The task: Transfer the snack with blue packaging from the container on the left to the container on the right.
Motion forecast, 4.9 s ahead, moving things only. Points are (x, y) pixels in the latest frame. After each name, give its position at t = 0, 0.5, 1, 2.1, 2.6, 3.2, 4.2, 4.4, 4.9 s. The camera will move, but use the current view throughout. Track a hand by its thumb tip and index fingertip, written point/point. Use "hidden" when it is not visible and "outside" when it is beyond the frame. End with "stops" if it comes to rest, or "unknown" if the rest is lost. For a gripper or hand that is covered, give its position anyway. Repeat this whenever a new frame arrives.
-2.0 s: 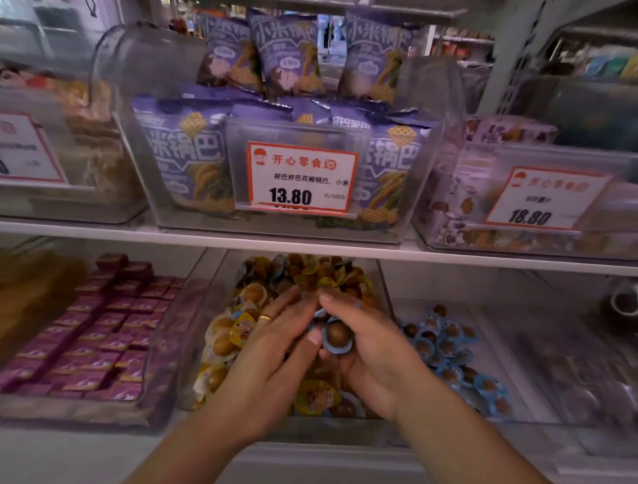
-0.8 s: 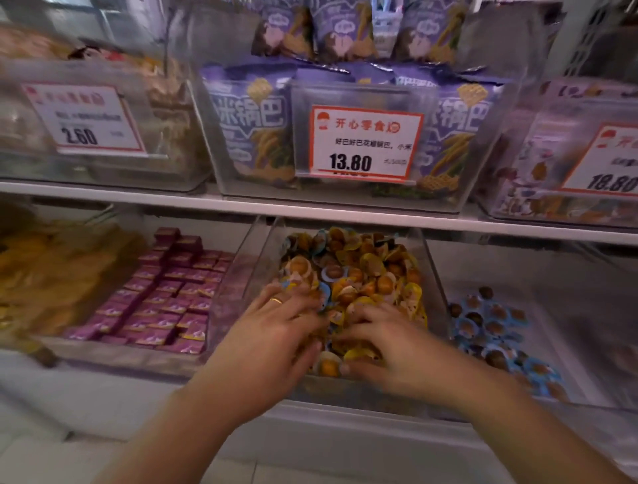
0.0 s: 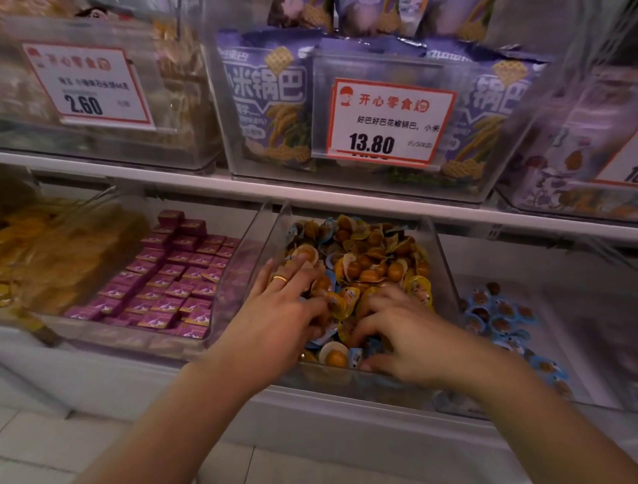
blue-wrapped round snack: hidden (413, 326) hidden (373, 339) (392, 299) hidden hidden hidden hidden
blue-wrapped round snack: hidden hidden (354, 310) (328, 299) (368, 279) hidden hidden hidden hidden
blue-wrapped round snack: hidden hidden hidden hidden hidden hidden (359, 302) (348, 291) (410, 296)
blue-wrapped round snack: hidden hidden hidden hidden hidden hidden (420, 297) (420, 282) (429, 311)
left hand: (324, 326)/(329, 315) (335, 327)/(329, 307) (352, 313)/(359, 321) (337, 305)/(343, 300) (368, 286)/(371, 241) (405, 357)/(390, 343) (371, 304)/(378, 305) (358, 279)/(361, 267) (406, 309)/(396, 262)
right hand: (351, 364)/(343, 340) (393, 328)/(383, 317) (386, 349)/(365, 323) (365, 357)/(357, 334) (383, 262)/(364, 279) (493, 297)/(490, 315) (431, 291)/(426, 291) (434, 272)/(433, 272) (407, 277)/(392, 279)

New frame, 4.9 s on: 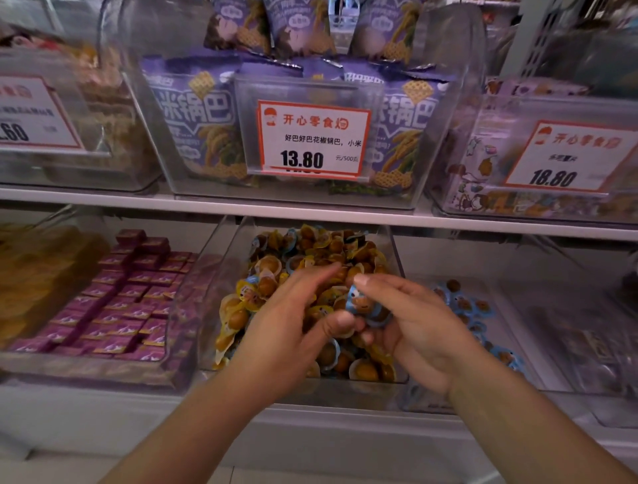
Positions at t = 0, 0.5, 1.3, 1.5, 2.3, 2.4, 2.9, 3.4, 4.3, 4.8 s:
blue-wrapped round snack: hidden hidden hidden hidden (299, 322) (309, 320) (338, 276) (329, 314) hidden hidden
left hand: (355, 314)/(347, 269) (337, 338)/(336, 331) (291, 286)/(297, 286) (262, 301)/(269, 294) (254, 339)/(245, 320) (265, 328)/(261, 316) (312, 342)/(312, 320) (315, 297)/(329, 275) (331, 342)/(331, 294) (221, 321)/(234, 286)
right hand: (354, 283)/(343, 286) (334, 321)/(334, 287) (463, 272)/(469, 264) (479, 261)/(465, 250) (288, 329)/(289, 304) (297, 328)/(305, 307) (338, 290)/(335, 274) (321, 271)/(296, 281) (449, 258)/(436, 249) (245, 323)/(234, 294)

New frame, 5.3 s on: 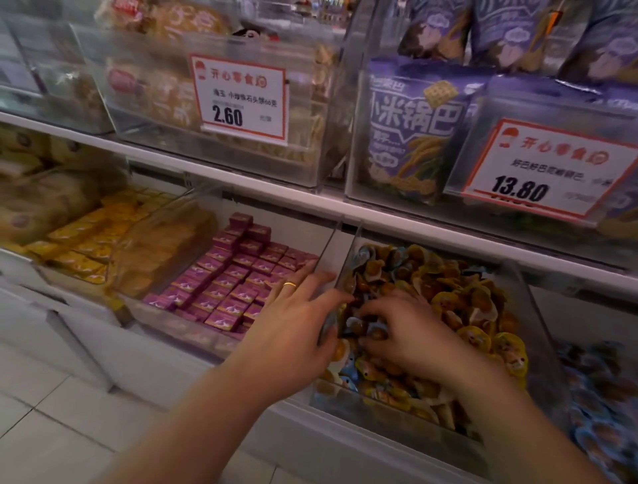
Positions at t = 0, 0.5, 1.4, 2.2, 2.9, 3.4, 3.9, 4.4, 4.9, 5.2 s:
blue-wrapped round snack: hidden hidden (385, 315) (379, 317) (377, 314) (521, 349) (619, 342) hidden hidden hidden
left hand: (335, 329)/(353, 295) (395, 288)/(399, 288) (396, 310)/(394, 293) (385, 308)/(392, 293) (386, 305)/(392, 290) (517, 350)/(523, 301) (525, 356)/(524, 306) (385, 307)/(394, 285) (336, 306)/(347, 274) (338, 302)/(347, 272)
right hand: (353, 338)/(348, 312) (413, 304)/(409, 287) (439, 330)/(418, 299) (407, 354)/(401, 306) (405, 339)/(401, 316) (527, 310)/(481, 300) (605, 334)/(598, 325) (600, 308)/(576, 297) (358, 261)/(366, 239) (348, 269)/(357, 256)

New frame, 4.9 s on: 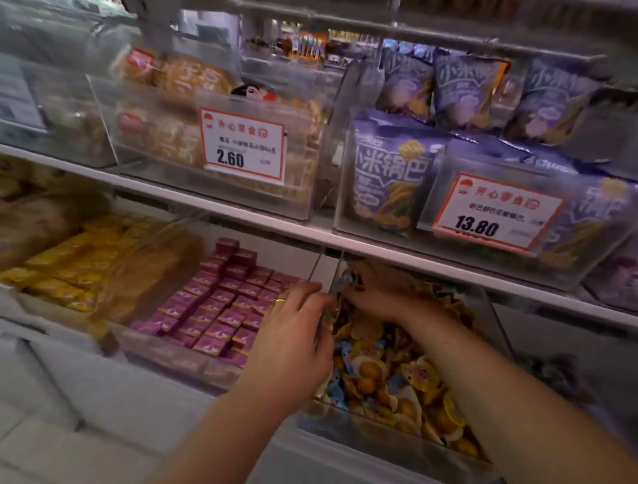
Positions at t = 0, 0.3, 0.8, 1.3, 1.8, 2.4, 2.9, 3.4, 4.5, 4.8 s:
blue-wrapped round snack: hidden hidden (395, 349) (391, 358) (385, 350) (474, 354) hidden hidden hidden hidden
left hand: (325, 328)/(334, 298) (326, 325)/(334, 296) (382, 360)/(390, 314) (374, 343)/(384, 327) (390, 359)/(397, 330) (503, 403)/(467, 311) (477, 403)/(473, 372) (433, 371)/(421, 360) (364, 323)/(382, 319) (379, 329)/(385, 332)
right hand: (342, 285)/(349, 264) (333, 292)/(340, 280) (398, 366)/(373, 328) (439, 348)/(428, 322) (440, 341)/(431, 325) (467, 344)/(457, 323) (617, 388)/(607, 386) (448, 335)/(429, 313) (407, 358)/(408, 343) (407, 366)/(415, 358)

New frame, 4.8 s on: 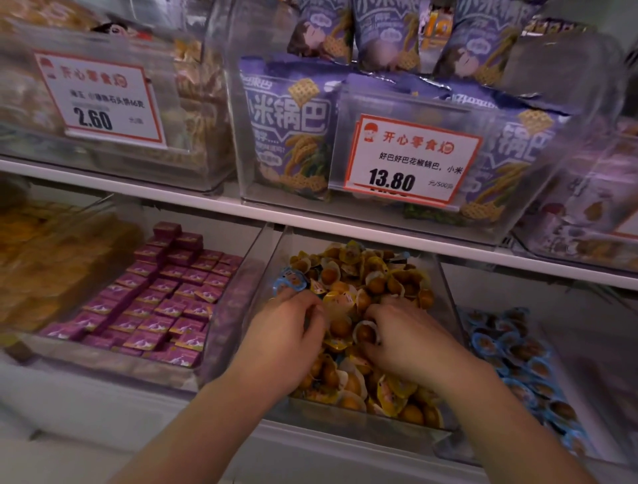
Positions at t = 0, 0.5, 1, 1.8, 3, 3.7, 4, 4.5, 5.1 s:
blue-wrapped round snack: hidden hidden hidden (327, 303) (336, 283) hidden hidden hidden hidden
left hand: (319, 303)/(327, 306) (330, 306)/(336, 299) (327, 355)/(341, 354) (324, 297)/(321, 299) (326, 268)/(338, 265) (415, 338)/(421, 315) (409, 337)/(394, 312) (405, 328)/(397, 316) (430, 373)/(412, 306)
right hand: (355, 337)/(365, 328) (360, 293)/(370, 282) (356, 340)/(359, 313) (370, 288)/(370, 292) (412, 296)/(388, 289) (510, 297)/(482, 306) (497, 307)/(481, 306) (464, 317)/(451, 307) (461, 312)/(447, 305)

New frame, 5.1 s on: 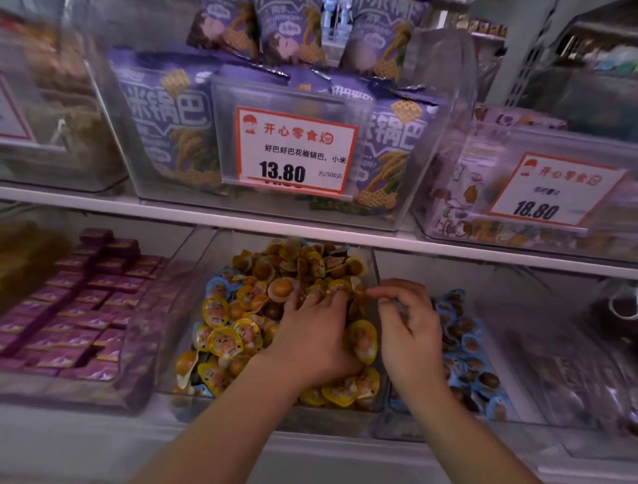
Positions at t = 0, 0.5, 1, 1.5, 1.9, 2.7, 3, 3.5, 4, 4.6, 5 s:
blue-wrapped round snack: hidden hidden hidden (180, 279) (108, 284) (271, 293) (378, 320) hidden hidden hidden hidden
left hand: (364, 359)/(349, 296) (324, 299)/(312, 302) (268, 268)/(251, 295) (196, 286)/(174, 288) (116, 270)/(121, 278) (279, 293)/(284, 273) (375, 333)/(361, 273) (337, 312)/(349, 303) (152, 328)/(171, 297) (149, 335)/(170, 302) (151, 328)/(168, 302)
right hand: (385, 298)/(369, 292) (387, 294)/(372, 288) (310, 311)/(299, 303) (248, 289)/(244, 268) (196, 303)/(222, 279) (312, 310)/(281, 290) (372, 297)/(359, 290) (491, 314)/(481, 309) (174, 373)/(178, 337) (247, 313)/(256, 294) (177, 374)/(184, 342)

